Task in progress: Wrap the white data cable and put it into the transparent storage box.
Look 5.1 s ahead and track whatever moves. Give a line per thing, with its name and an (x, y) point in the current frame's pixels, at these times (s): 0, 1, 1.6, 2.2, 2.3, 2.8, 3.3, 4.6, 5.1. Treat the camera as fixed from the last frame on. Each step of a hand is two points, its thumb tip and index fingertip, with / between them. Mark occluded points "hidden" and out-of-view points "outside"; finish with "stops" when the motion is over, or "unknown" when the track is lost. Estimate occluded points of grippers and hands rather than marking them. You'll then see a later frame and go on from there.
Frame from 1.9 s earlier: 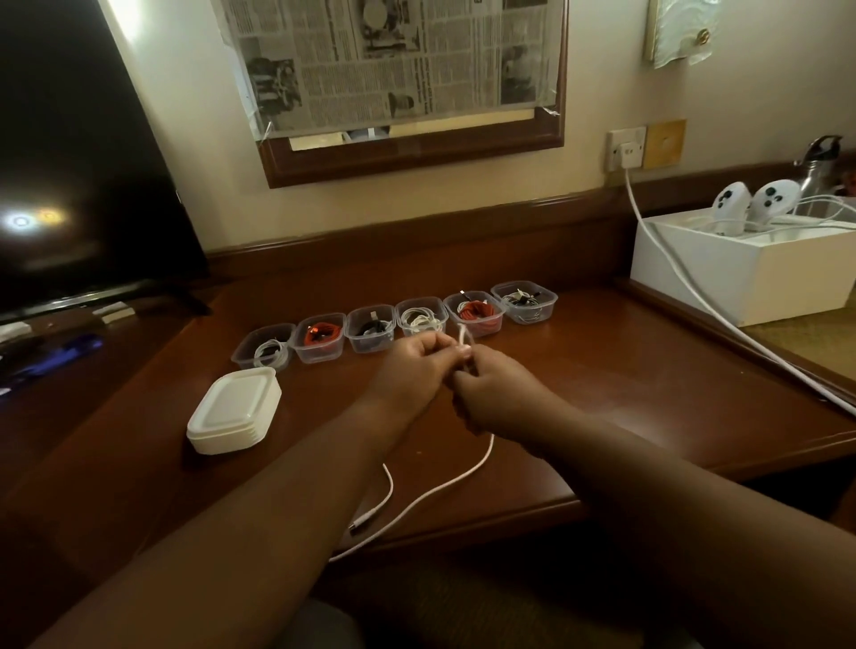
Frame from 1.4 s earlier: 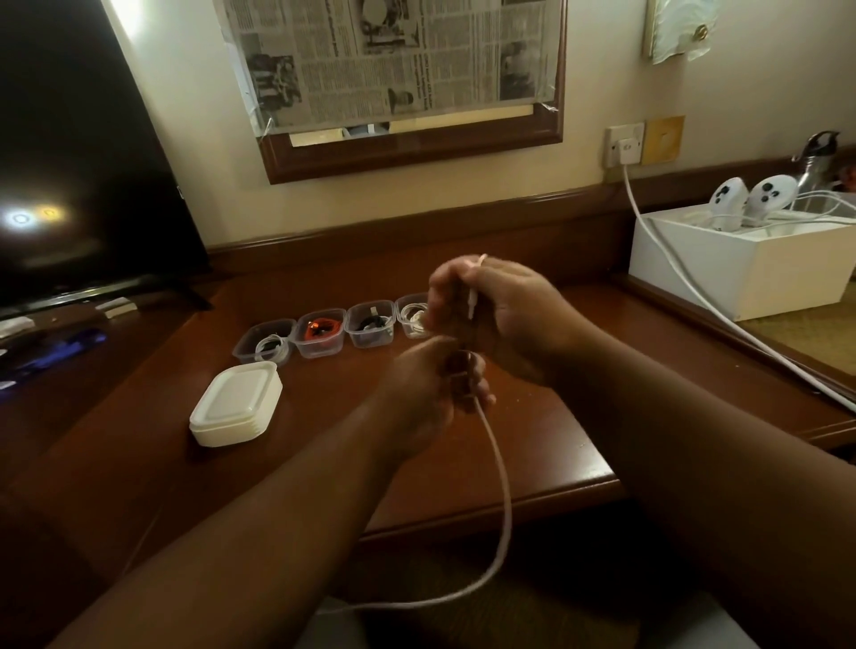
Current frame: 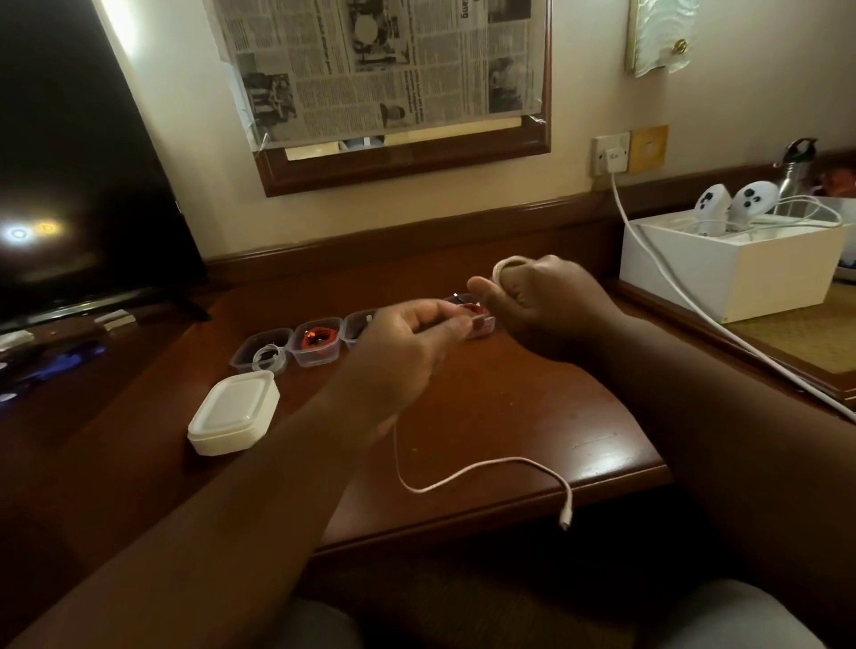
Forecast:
white data cable: (468, 314) (440, 373) (435, 339) (425, 366) (427, 365) (466, 293) (434, 380) (419, 359) (428, 352)
left hand: (464, 318)/(478, 322) (437, 331)/(447, 327) (450, 351)/(441, 344) (434, 333)/(451, 360) (424, 322)/(446, 356) (462, 379)/(477, 393) (456, 381)/(443, 386) (418, 341)/(418, 354) (407, 336)/(410, 326)
right hand: (472, 278)/(511, 316) (442, 278)/(436, 315) (434, 321)/(468, 382) (428, 303)/(460, 376) (425, 300)/(444, 368) (425, 315)/(441, 337) (419, 339)/(444, 406) (420, 335)/(406, 341) (431, 327)/(435, 330)

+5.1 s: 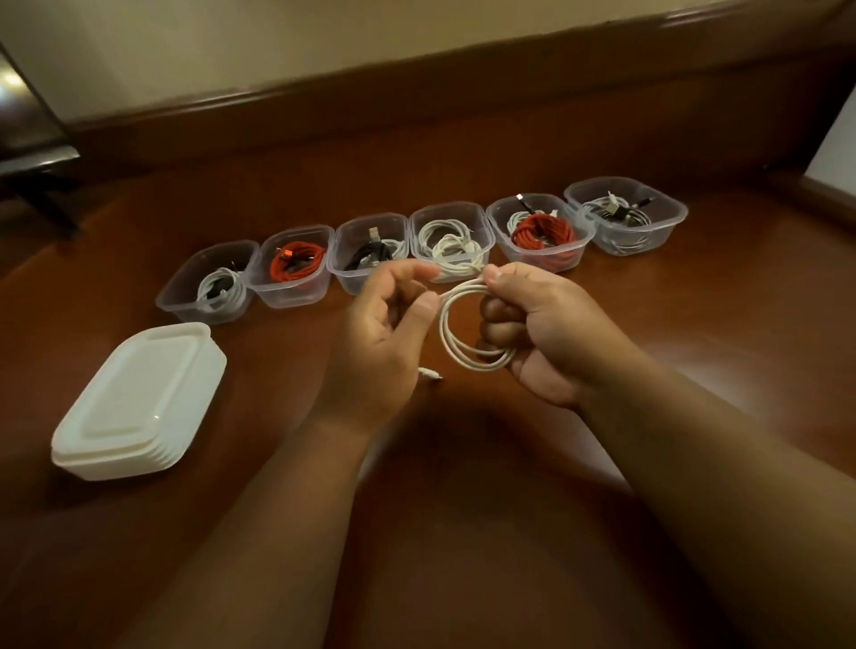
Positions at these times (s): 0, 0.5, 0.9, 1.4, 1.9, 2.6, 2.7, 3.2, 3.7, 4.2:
white data cable: (475, 328) (473, 312) (475, 306) (457, 309) (452, 308) (495, 286) (487, 286) (459, 291) (459, 302) (461, 287)
left hand: (435, 294)/(442, 275) (436, 289)/(457, 283) (453, 309)/(453, 281) (452, 319)/(434, 297) (444, 320)/(410, 287) (461, 311)/(460, 307) (452, 306)/(451, 302) (446, 303)/(441, 284) (453, 306)/(451, 284) (427, 303)/(429, 272)
right hand: (483, 273)/(493, 285) (490, 258)/(491, 273) (483, 260)/(484, 269) (454, 289)/(461, 286) (447, 299)/(453, 292) (522, 241)/(520, 250) (517, 245)/(517, 254) (476, 279)/(463, 276) (478, 288)/(472, 305) (486, 284)/(475, 292)

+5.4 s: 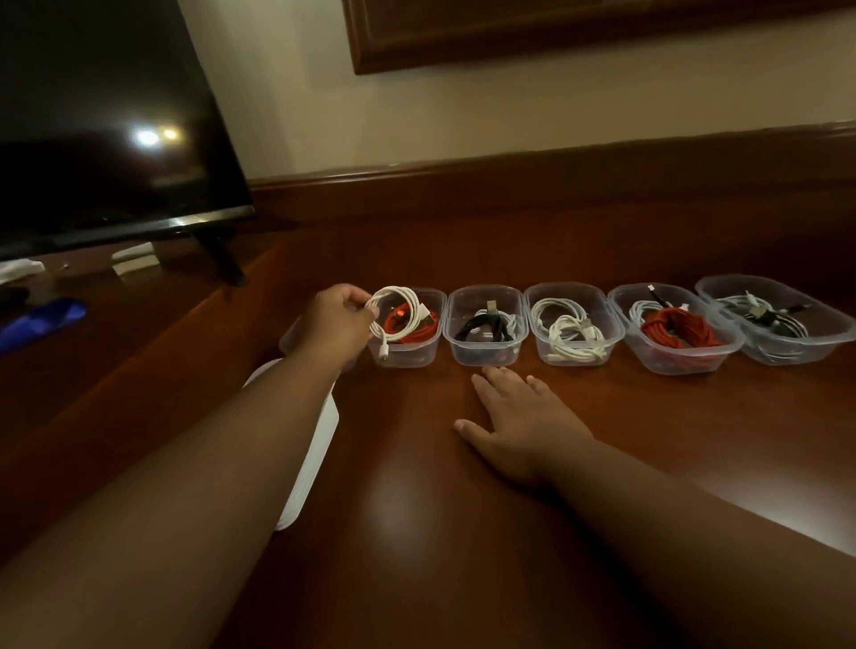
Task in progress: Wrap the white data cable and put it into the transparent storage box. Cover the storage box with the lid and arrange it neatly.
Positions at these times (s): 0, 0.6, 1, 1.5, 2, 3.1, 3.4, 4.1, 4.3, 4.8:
white data cable: (395, 316) (404, 329) (411, 331) (414, 332) (428, 328) (511, 575) stops
clear box with red cable: (408, 329) (408, 329) (408, 329) (408, 329) (414, 328) (504, 572) (501, 565) (496, 556) (496, 557) (492, 562)
white plastic lid: (305, 428) (305, 428) (305, 428) (305, 428) (305, 428) (305, 428) (263, 445) (259, 494) (241, 542) (223, 562)
stack of white lids: (308, 448) (308, 448) (308, 448) (308, 448) (308, 448) (308, 448) (259, 472) (266, 502) (246, 549) (230, 596)
left hand: (373, 309)/(375, 303) (395, 310)/(399, 308) (386, 334)/(407, 326) (400, 338)/(418, 304) (434, 346)/(413, 341) (406, 480)/(396, 459) (302, 459)/(293, 449) (279, 532)/(264, 531) (284, 573)/(261, 582) (260, 577)/(230, 576)
right hand: (455, 419)/(471, 365) (455, 418)/(470, 365) (454, 418)/(469, 366) (454, 418)/(469, 366) (455, 419)/(470, 367) outside/(558, 485) outside/(554, 482) outside/(558, 480) outside/(558, 486) outside/(556, 489)

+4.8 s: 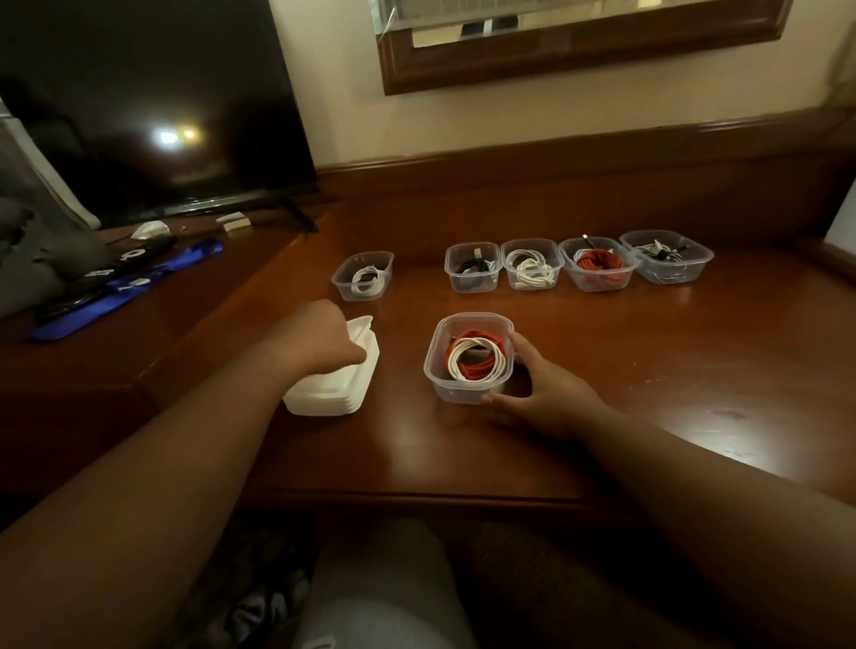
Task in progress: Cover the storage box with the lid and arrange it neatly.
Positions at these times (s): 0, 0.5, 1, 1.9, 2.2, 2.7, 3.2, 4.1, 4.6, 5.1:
clear box with red cable: (469, 359) (483, 361) (489, 373) (480, 380) (480, 382) (475, 382) (468, 381) (432, 333) (419, 279) (420, 280)
white plastic lid: (337, 345) (480, 334) (477, 339) (473, 347) (473, 350) (473, 351) (470, 354) (429, 314) (418, 263) (419, 262)
left hand: (354, 355)/(338, 357) (507, 357)/(494, 345) (505, 351)/(497, 321) (482, 346)/(492, 331) (476, 345)/(484, 329) (491, 342)/(486, 311) (481, 338)/(493, 313) (450, 350)/(442, 313) (428, 288)/(418, 265) (382, 296)/(368, 275)
right hand: (479, 400)/(504, 324) (483, 396)/(514, 320) (482, 390)/(518, 316) (505, 356)/(505, 328) (503, 363)/(505, 328) (499, 364)/(505, 327) (497, 366)/(505, 326) (458, 321)/(465, 311) (436, 317)/(441, 292) (435, 317)/(442, 293)

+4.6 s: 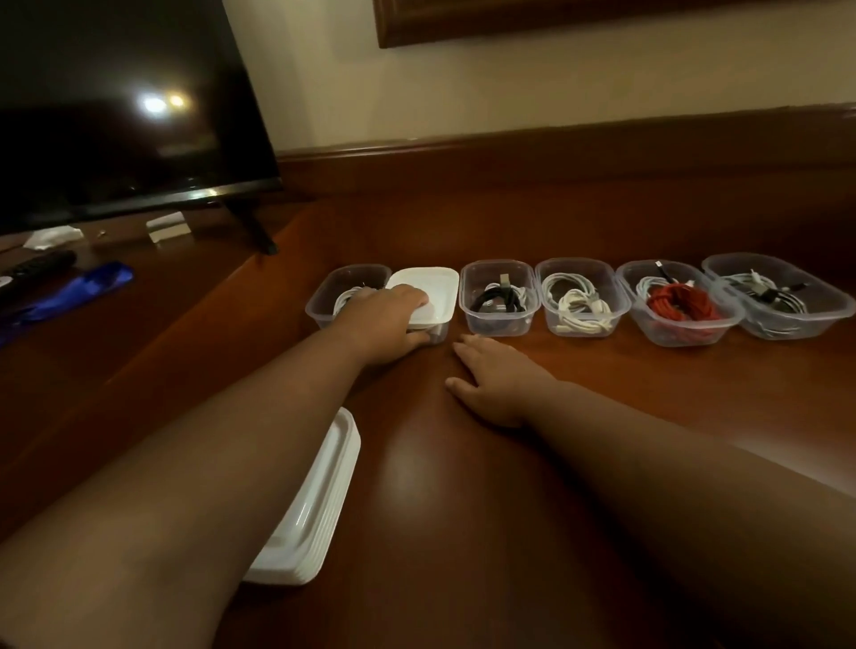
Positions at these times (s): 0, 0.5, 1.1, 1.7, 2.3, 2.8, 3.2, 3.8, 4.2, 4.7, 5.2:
clear box with white and black cables: (345, 296) (352, 298) (390, 373) (524, 521) (506, 517) (506, 514) (504, 511) (519, 532) (519, 529) (519, 545) (504, 530)
white plastic lid: (305, 492) (305, 492) (305, 492) (305, 492) (305, 492) (288, 496) (285, 480) (542, 565) (529, 537) (531, 524) (518, 512)
left hand: (435, 332)/(422, 294) (370, 340)/(353, 307) (459, 405)/(449, 409) (460, 636)/(489, 619) (421, 504)/(408, 436) (338, 490)/(315, 499) (305, 486)/(299, 465) (518, 616)/(515, 595) (550, 619)/(513, 465) (503, 580)/(500, 438) (453, 563)/(454, 454)
right hand: (445, 379)/(452, 336) (443, 380)/(453, 338) (459, 483)/(487, 389) (584, 473)/(588, 408) (552, 638)/(583, 452) (548, 629)/(583, 450) (547, 626)/(584, 449) (551, 617)/(600, 439) (551, 612)/(600, 434) (567, 570)/(579, 447) (576, 551)/(576, 489)

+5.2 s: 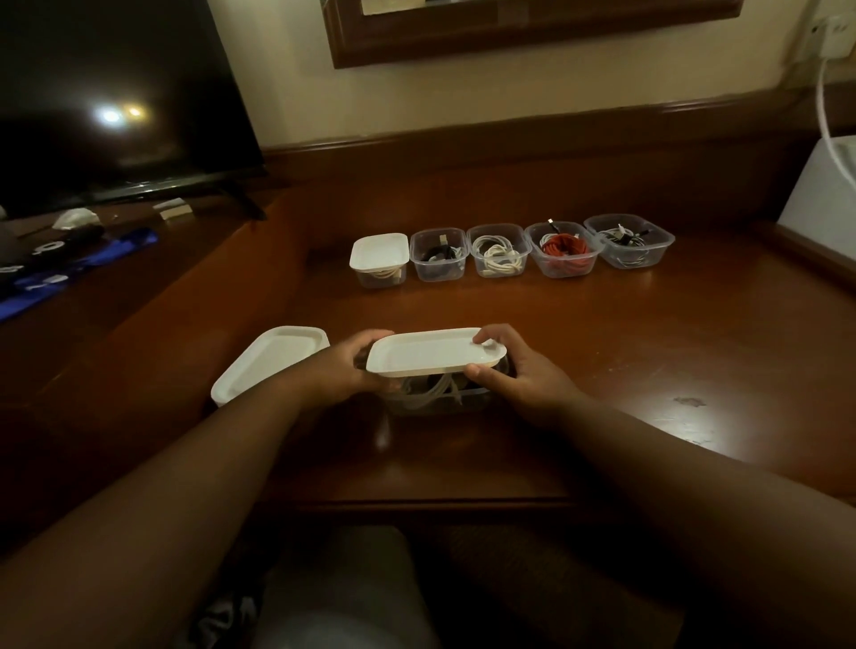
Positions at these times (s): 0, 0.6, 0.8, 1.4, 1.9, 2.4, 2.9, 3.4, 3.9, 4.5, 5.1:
clear box with white and black cables: (436, 387) (435, 389) (433, 388) (436, 389) (436, 388) (453, 383) (449, 384) (431, 366) (332, 295) (329, 266) (325, 258)
white plastic lid: (435, 351) (434, 357) (433, 355) (437, 356) (438, 356) (458, 358) (452, 356) (425, 345) (330, 281) (326, 251) (324, 245)
left hand: (399, 392)/(400, 337) (367, 372)/(392, 336) (407, 380)/(396, 327) (413, 388)/(406, 322) (418, 389)/(417, 338) (486, 394)/(479, 319) (462, 397)/(453, 320) (434, 407)/(449, 336) (366, 313)/(342, 284) (337, 291)/(333, 246) (387, 273)/(374, 241)
right hand: (467, 364)/(471, 339) (462, 376)/(469, 341) (459, 383)/(470, 341) (464, 363)/(483, 316) (472, 357)/(481, 313) (487, 360)/(482, 318) (483, 356)/(487, 316) (462, 314)/(479, 311) (430, 303)/(436, 260) (423, 291)/(431, 248) (424, 291)/(431, 249)

